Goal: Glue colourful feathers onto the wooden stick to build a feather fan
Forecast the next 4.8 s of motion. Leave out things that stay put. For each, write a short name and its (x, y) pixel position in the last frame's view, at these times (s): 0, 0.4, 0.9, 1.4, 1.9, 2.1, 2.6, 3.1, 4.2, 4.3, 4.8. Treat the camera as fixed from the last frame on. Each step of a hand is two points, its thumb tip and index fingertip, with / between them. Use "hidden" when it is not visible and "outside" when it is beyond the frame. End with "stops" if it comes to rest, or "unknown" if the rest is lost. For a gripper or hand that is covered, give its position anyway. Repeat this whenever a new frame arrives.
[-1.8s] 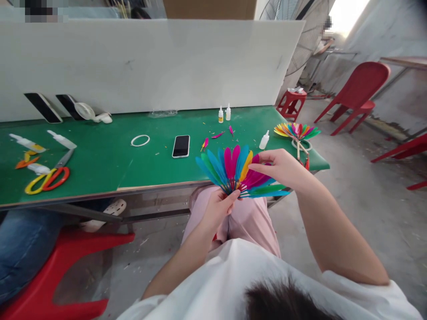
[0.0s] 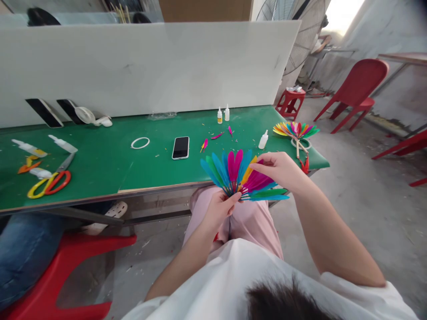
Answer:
pink, blue and green feather fan: (240, 181) (240, 182) (224, 172) (244, 174) (237, 167) (231, 172) (229, 175) (229, 175) (227, 162) stops
left hand: (242, 192)/(237, 202) (242, 193)/(237, 203) (229, 187)/(228, 196) (232, 197)/(229, 178) (196, 178)/(192, 170) (206, 153)/(209, 152) (217, 160)/(214, 162) (217, 159)/(213, 162) (204, 143)/(206, 148) (210, 144)/(211, 152) (219, 154)/(217, 157)
right hand: (251, 165)/(252, 171) (251, 165)/(252, 170) (264, 183)/(260, 180) (232, 193)/(227, 190) (245, 188)/(240, 192) (241, 192)/(238, 197) (237, 195)/(237, 199) (237, 195)/(236, 199) (248, 165)/(238, 156) (246, 162)/(236, 154) (239, 162)/(232, 158)

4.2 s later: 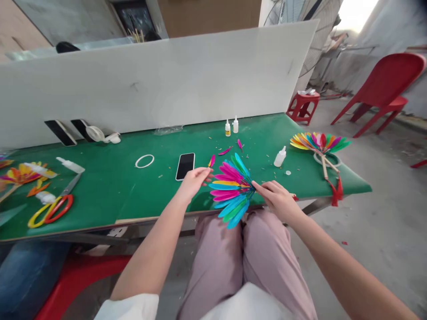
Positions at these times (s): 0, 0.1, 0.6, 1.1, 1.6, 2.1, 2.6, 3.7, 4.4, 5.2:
left hand: (211, 168)/(213, 171) (218, 167)/(219, 174) (228, 176)/(226, 179) (227, 175)/(224, 180) (227, 176)/(224, 180) (227, 176)/(224, 180) (227, 175)/(224, 180) (224, 174)/(224, 171) (224, 178)/(225, 164) (225, 179)/(226, 165)
right hand: (265, 194)/(252, 182) (262, 188)/(249, 178) (252, 185)/(244, 180) (250, 185)/(244, 184) (249, 187)/(243, 182) stops

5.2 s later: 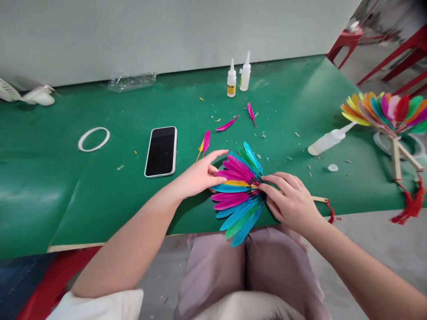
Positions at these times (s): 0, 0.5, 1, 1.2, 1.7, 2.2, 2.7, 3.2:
left hand: (228, 181)/(229, 152) (228, 182)/(230, 157) (228, 181)/(228, 161) (227, 181)/(227, 162) (226, 181)/(227, 160) (226, 178)/(226, 158) (225, 172)/(221, 152) (227, 173)/(229, 150)

